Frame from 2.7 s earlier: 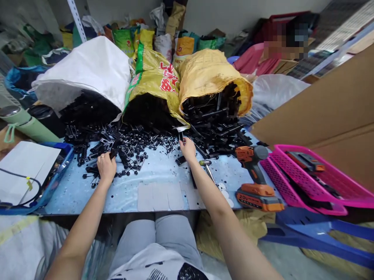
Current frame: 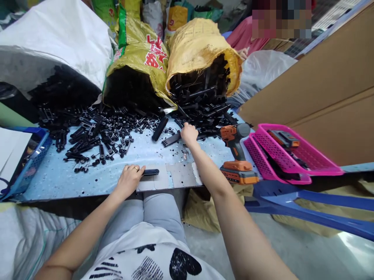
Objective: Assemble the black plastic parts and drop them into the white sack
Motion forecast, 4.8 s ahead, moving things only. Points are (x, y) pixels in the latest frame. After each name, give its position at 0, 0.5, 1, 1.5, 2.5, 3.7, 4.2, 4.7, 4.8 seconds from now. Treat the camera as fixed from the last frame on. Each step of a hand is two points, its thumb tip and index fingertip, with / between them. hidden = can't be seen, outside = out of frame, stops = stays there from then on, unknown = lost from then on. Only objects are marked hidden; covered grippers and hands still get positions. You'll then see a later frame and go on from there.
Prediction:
black plastic channel bar: (148, 172) (143, 172) (136, 175) (136, 177) (142, 171) (142, 172) (140, 174) (134, 177) (135, 178)
long black plastic plate with tab: hidden (162, 166) (158, 179) (157, 177) (160, 174) (163, 172) (169, 176) stops
left hand: (141, 174)/(145, 168) (146, 175)/(149, 168) (154, 185)/(150, 168) (153, 182)/(149, 172) (107, 164)/(106, 160) (126, 173)/(130, 169) (127, 172)/(129, 166) unknown
right hand: (184, 128)/(184, 127) (170, 166)/(169, 161) (160, 182)/(163, 177) (158, 179)/(163, 174) (136, 139)/(133, 140) (156, 169)/(154, 172) (144, 183)/(140, 170) (128, 177)/(122, 168) (127, 177)/(122, 168)

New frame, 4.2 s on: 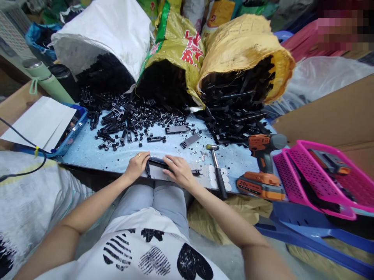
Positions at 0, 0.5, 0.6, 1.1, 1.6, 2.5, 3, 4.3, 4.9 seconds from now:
black plastic channel bar: (158, 163) (152, 165) (152, 166) (167, 167) (169, 193) (164, 137) (158, 137) stops
black plastic channel bar: hidden hidden hidden hidden hidden hidden (180, 138) (164, 163) (162, 162)
long black plastic plate with tab: (186, 171) (185, 173) (185, 173) (178, 175) (188, 201) hidden hidden hidden hidden
short black plastic link: hidden hidden hidden hidden hidden hidden (111, 125) (154, 154) hidden
right hand: (162, 170)/(160, 158) (148, 162)/(144, 153) (147, 162)/(144, 154) (180, 176)/(189, 175) (197, 202)/(201, 190) (185, 99)/(186, 103) (179, 140)/(178, 137) (167, 149)/(163, 139) (208, 114)/(212, 111)

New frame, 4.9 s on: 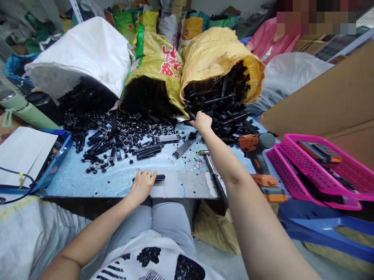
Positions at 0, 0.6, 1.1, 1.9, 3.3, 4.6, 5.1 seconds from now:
black plastic channel bar: (155, 178) (146, 182) (147, 181) (155, 179) (154, 180) (156, 198) (157, 184)
long black plastic plate with tab: (192, 117) (172, 183) (167, 191) (171, 185) (171, 186) (173, 198) (183, 180)
left hand: (151, 179)/(157, 173) (164, 175)/(163, 173) (166, 198)/(162, 178) (160, 163)/(159, 154) (139, 178)/(142, 173) (156, 187)/(151, 195) (155, 175)/(148, 181)
right hand: (194, 122)/(197, 118) (170, 190)/(173, 184) (169, 195)/(173, 190) (172, 188)/(176, 183) (169, 177)/(167, 179) (176, 196)/(178, 201) (160, 194)/(163, 180)

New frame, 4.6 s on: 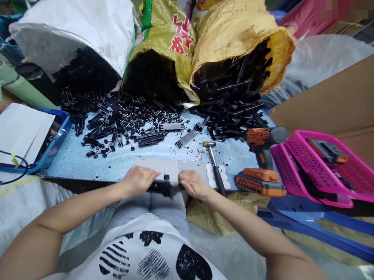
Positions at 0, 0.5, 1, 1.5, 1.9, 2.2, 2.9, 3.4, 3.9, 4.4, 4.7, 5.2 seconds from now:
black plastic channel bar: (158, 186) (159, 173) (167, 237) (147, 147) stops
black plastic channel bar: hidden hidden hidden hidden (174, 113) (171, 146) (156, 158) (153, 161) (155, 164) (155, 164) (153, 168) (148, 167)
long black plastic plate with tab: (176, 187) (186, 171) (192, 245) hidden hidden hidden hidden hidden hidden hidden hidden hidden
long black plastic plate with tab: hidden hidden hidden hidden hidden hidden hidden hidden hidden (199, 117) (176, 173) (168, 175)
short black plastic link: hidden hidden hidden hidden (114, 118) (123, 129) (146, 163) (145, 160) (145, 172) (146, 173) (143, 177) hidden
left hand: (159, 176)/(153, 183) (157, 164)/(149, 169) (156, 240)/(169, 216) (153, 154)/(157, 146) (117, 117)/(111, 115) (126, 131)/(122, 129) (149, 164)/(151, 155) (146, 163)/(146, 152) (147, 162)/(146, 158) (148, 161)/(144, 161) (147, 164)/(144, 159) (168, 182)/(164, 164)
right hand: (179, 186)/(180, 190) (161, 182)/(166, 170) (208, 237)/(178, 216) (170, 113)/(168, 109) (174, 123)/(177, 116) (170, 156)/(171, 148) (158, 164)/(154, 150) (159, 157)/(156, 146) (207, 124)/(203, 123) (198, 126)/(196, 121) (178, 174)/(177, 170) (170, 178)/(174, 174)

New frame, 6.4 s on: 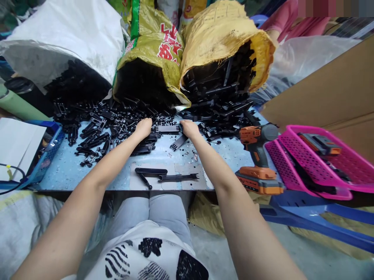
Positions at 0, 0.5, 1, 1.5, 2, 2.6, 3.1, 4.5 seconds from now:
black plastic channel bar: (151, 171) (151, 171) (151, 171) (151, 171) (151, 171) (151, 172) (152, 173) (133, 159)
left hand: (148, 126)/(150, 124) (152, 128)/(151, 124) (145, 132)/(145, 130) (132, 169)/(135, 170) (144, 174)/(144, 168) (164, 182)/(160, 171) (161, 182)/(159, 168) (99, 135)/(97, 131)
right hand: (185, 125)/(181, 123) (171, 158)/(170, 156) (171, 173)/(165, 173) (169, 174)/(163, 170) (167, 179)/(163, 168) (170, 180)/(163, 171) (171, 179)/(171, 168) (159, 121)/(159, 112)

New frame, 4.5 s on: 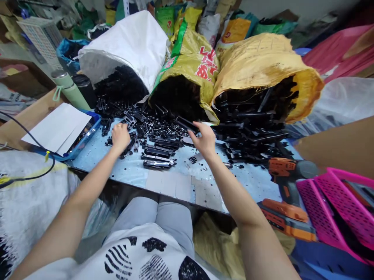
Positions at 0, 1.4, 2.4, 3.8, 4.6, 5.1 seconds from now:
black plastic channel bar: (188, 124) (180, 181) (167, 185) (156, 173) (155, 176) (166, 180)
long black plastic plate with tab: hidden hidden hidden (180, 192) (175, 183) (182, 192)
short black plastic link: (127, 134) (169, 171) hidden hidden hidden (157, 186)
left hand: (131, 132)/(130, 128) (170, 172)/(174, 164) (164, 182)/(173, 175) (168, 178)/(171, 172) (170, 187)/(170, 175) (187, 166)/(188, 157)
right hand: (189, 132)/(191, 125) (182, 170)/(179, 161) (228, 156)/(226, 152) (180, 197)/(184, 193) (177, 185)/(179, 182) (184, 194)/(185, 189)

